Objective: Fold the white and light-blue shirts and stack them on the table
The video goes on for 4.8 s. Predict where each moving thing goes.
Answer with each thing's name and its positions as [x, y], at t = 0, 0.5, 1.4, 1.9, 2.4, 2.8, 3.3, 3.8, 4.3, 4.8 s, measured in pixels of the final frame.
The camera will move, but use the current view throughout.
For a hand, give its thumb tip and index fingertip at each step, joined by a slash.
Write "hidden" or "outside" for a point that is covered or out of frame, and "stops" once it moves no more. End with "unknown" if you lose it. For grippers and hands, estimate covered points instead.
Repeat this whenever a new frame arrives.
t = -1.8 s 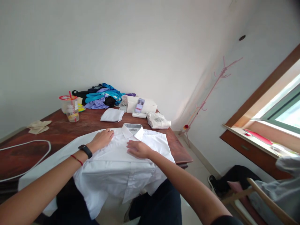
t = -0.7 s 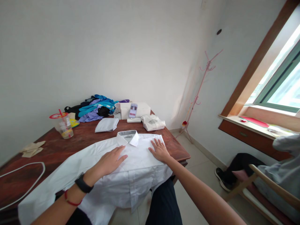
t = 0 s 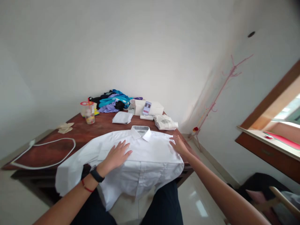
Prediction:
white collared button-up shirt: [136, 162] [137, 161] [135, 160] [138, 158] [140, 163] [140, 168] [141, 169] [141, 161] [138, 162] [136, 161]
left hand: [131, 151]/[131, 145] [83, 176]/[80, 170] [67, 178]/[64, 182] [70, 145]/[58, 143] [146, 160]/[145, 155] [142, 159]/[146, 153] [148, 164]/[148, 147] [128, 149]/[128, 141] [112, 133]/[110, 135] [108, 135]/[107, 136]
right hand: [170, 142]/[168, 139] [157, 149]/[157, 143] [157, 148]/[157, 142] [157, 148]/[157, 142] [161, 145]/[159, 143] [134, 153]/[132, 143] [163, 138]/[164, 136] [172, 142]/[172, 143] [176, 152]/[177, 142] [176, 152]/[176, 145]

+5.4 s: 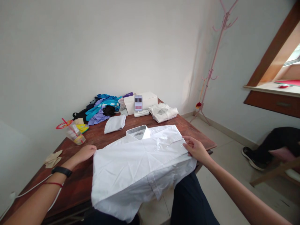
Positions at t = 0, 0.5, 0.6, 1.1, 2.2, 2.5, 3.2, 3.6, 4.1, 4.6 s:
white collared button-up shirt: [142, 167] [142, 169] [143, 169] [143, 169] [138, 167] [129, 159] stops
left hand: [96, 152]/[94, 155] [102, 153]/[98, 152] [103, 153]/[99, 150] [95, 151]/[94, 144] [122, 135]/[116, 138] [112, 127]/[108, 129] [130, 135]/[130, 128] [125, 136]/[131, 135] stops
right hand: [183, 145]/[181, 139] [181, 139]/[183, 134] [179, 140]/[181, 135] [176, 139]/[176, 134] [171, 137]/[171, 139] [159, 130]/[157, 132] [147, 126]/[147, 120] [141, 134]/[136, 131] [135, 141]/[131, 139] [137, 135]/[134, 135]

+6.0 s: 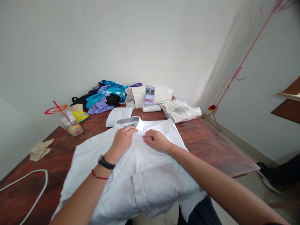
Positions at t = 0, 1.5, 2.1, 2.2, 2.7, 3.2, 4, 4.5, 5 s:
left hand: [132, 133]/[139, 131] [137, 136]/[139, 129] [116, 138]/[117, 133] [117, 137]/[117, 132] [123, 136]/[122, 132] [125, 138]/[125, 135] [125, 136]/[123, 132] [124, 142]/[120, 141] [129, 133]/[125, 138]
right hand: [145, 140]/[142, 139] [145, 140]/[141, 138] [143, 148]/[137, 144] stops

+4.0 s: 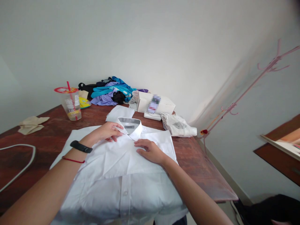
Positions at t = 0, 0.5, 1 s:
left hand: [125, 135]/[123, 130] [121, 140]/[117, 138] [130, 133]/[124, 136]

